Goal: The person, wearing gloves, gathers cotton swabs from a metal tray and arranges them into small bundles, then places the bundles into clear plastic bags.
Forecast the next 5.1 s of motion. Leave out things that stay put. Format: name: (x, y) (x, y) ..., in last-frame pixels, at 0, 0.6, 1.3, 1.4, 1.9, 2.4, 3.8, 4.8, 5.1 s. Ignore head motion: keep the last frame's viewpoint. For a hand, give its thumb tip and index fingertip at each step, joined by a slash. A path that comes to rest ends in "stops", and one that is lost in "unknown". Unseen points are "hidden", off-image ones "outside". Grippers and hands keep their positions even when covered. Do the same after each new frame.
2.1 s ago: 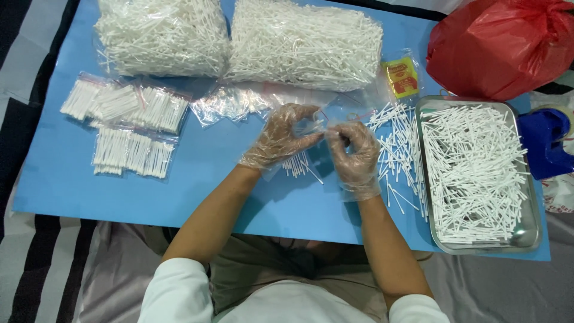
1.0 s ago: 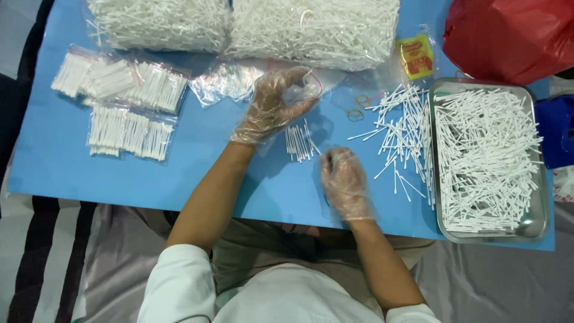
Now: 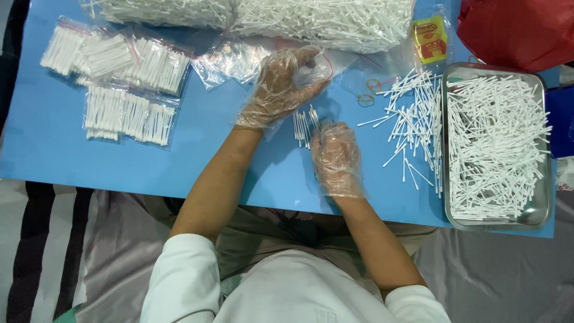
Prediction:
small clear zip bag: (313, 69) (313, 69) (336, 97) (335, 98) (325, 78) (321, 67) (333, 81) stops
small bunch of white cotton swabs: (315, 120) (325, 113) (359, 99) (357, 96) hidden hidden hidden hidden hidden
small bunch of white cotton swabs: hidden (313, 132) (313, 132) (313, 132) (313, 132) (313, 132) (361, 87) (361, 93) (353, 79)
left hand: (326, 81)/(318, 49) (327, 82)/(320, 49) (350, 107)/(350, 77) (350, 109)/(350, 78) (337, 93)/(337, 61) (333, 73)/(327, 50) (350, 88)/(346, 59) (351, 87)/(345, 58) (351, 96)/(349, 62)
right hand: (319, 135)/(322, 136) (332, 128)/(329, 125) (366, 110)/(366, 121) (370, 105)/(370, 117) (324, 86)/(341, 39) (297, 140)/(324, 134) (372, 97)/(370, 102) (369, 100)/(373, 124) (360, 80)/(356, 80)

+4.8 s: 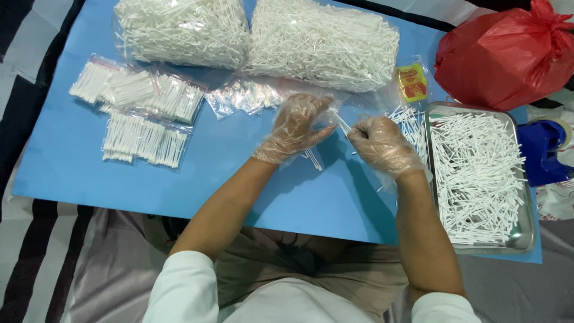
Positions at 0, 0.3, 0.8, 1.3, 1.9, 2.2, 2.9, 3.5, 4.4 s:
small clear zip bag: (324, 117) (325, 119) (326, 117) (324, 117) (324, 115) (319, 112) (322, 116) (332, 126) (328, 127)
small bunch of white cotton swabs: (343, 125) (337, 114) (339, 107) (339, 108) hidden hidden hidden hidden hidden
single white cotton swab: hidden hidden hidden (337, 154) (337, 154) (337, 154) (355, 139) (364, 113) (352, 115)
left hand: (338, 123)/(332, 99) (338, 130)/(335, 102) (338, 124)/(333, 101) (336, 124)/(331, 105) (336, 123)/(329, 105) (333, 122)/(327, 107) (334, 121)/(331, 106) (345, 135)/(342, 111) (344, 136)/(344, 110)
right hand: (353, 133)/(358, 152) (344, 117)/(342, 117) (339, 108)/(337, 103) (349, 97)/(349, 91) (368, 96)/(361, 96) (347, 136)/(352, 127) (354, 158)/(354, 162) (371, 128)/(366, 123) (339, 122)/(347, 120)

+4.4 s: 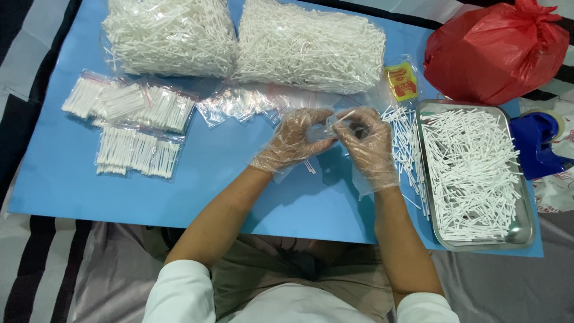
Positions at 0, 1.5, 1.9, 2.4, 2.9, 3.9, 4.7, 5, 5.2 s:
small clear zip bag: (320, 131) (298, 104) (313, 119) (315, 118) (289, 101) (286, 95) (324, 120) (329, 118) (324, 125)
small bunch of white cotton swabs: (309, 166) (322, 138) (339, 123) hidden hidden hidden hidden hidden hidden
a few white cotton swabs: hidden hidden hidden hidden (308, 143) (323, 126) (339, 113) hidden hidden
left hand: (337, 138)/(335, 113) (310, 103)/(304, 88) (328, 124)/(321, 100) (327, 121)/(322, 100) (303, 102)/(293, 81) (304, 97)/(290, 80) (337, 128)/(332, 101) (343, 121)/(343, 106) (340, 106)/(345, 109)
right hand: (331, 124)/(339, 122) (332, 151)/(331, 153) (361, 127)/(358, 127) (336, 107)/(339, 103) (309, 150)/(314, 153) (325, 131)/(326, 136) (353, 110)/(349, 109) (361, 99)/(355, 89) (342, 118)/(345, 84)

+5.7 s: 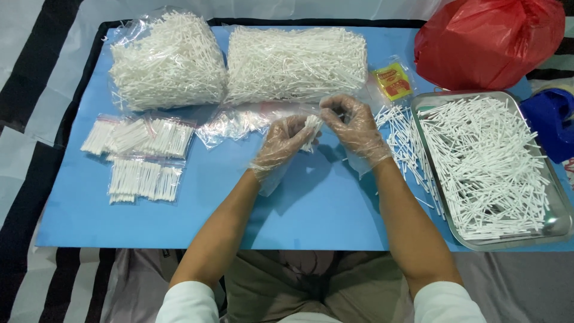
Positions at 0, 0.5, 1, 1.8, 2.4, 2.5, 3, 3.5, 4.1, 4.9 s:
small clear zip bag: (309, 132) (308, 123) (307, 120) (301, 118) (297, 121) (300, 122) stops
left hand: (316, 128)/(319, 124) (313, 126)/(307, 130) (306, 125)/(300, 105) (308, 116)/(307, 110) (295, 116)/(294, 127) (297, 111)/(301, 121) (309, 121)/(308, 117) (310, 121)/(305, 124) (314, 124)/(309, 124) (297, 119)/(300, 124)
right hand: (324, 115)/(322, 108) (323, 108)/(324, 99) (312, 117)/(315, 113) (304, 120)/(307, 123) (307, 115)/(307, 123) (309, 114)/(310, 120) (304, 119)/(309, 120) (304, 118)/(311, 120) (305, 121)/(307, 117) (312, 117)/(309, 96)

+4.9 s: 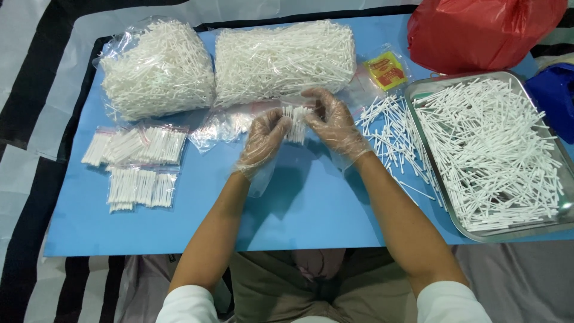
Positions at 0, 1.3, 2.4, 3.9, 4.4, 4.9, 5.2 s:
left hand: (290, 119)/(294, 124) (301, 120)/(298, 123) (300, 125)/(296, 125) (300, 136)/(296, 130) (292, 127)/(293, 128) (296, 130)/(294, 130) (299, 132)/(297, 132)
right hand: (307, 116)/(303, 96) (299, 118)/(303, 117) (304, 131)/(309, 131) (301, 130)/(302, 121) (304, 121)/(305, 121) (303, 119)/(306, 93) (304, 124)/(307, 109)

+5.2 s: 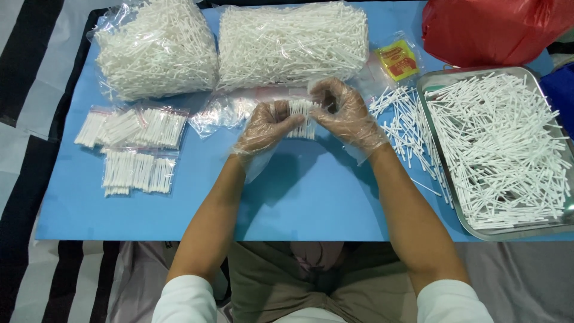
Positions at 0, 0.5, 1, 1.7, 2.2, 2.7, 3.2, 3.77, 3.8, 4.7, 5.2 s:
small clear zip bag: (302, 118) (304, 121) (304, 126) (301, 121) (300, 120) (261, 133) (83, 183) (109, 172) (108, 168) (135, 160) (135, 160)
left hand: (305, 118)/(303, 118) (304, 121)/(301, 125) (301, 125)/(300, 126) (299, 117)/(299, 120) (298, 118)/(297, 116) (249, 125)/(250, 132) (71, 179)/(62, 176) (88, 157)/(62, 156) (86, 153)/(59, 151) (374, 141)/(368, 139) (355, 130)/(359, 127)
right hand: (310, 110)/(314, 94) (312, 118)/(308, 102) (306, 126)/(297, 106) (321, 114)/(312, 102) (314, 105)/(317, 92) (260, 136)/(269, 134) (78, 198)/(72, 187) (239, 148)/(236, 141) (247, 148)/(245, 141) (393, 140)/(413, 130) (397, 138)/(407, 140)

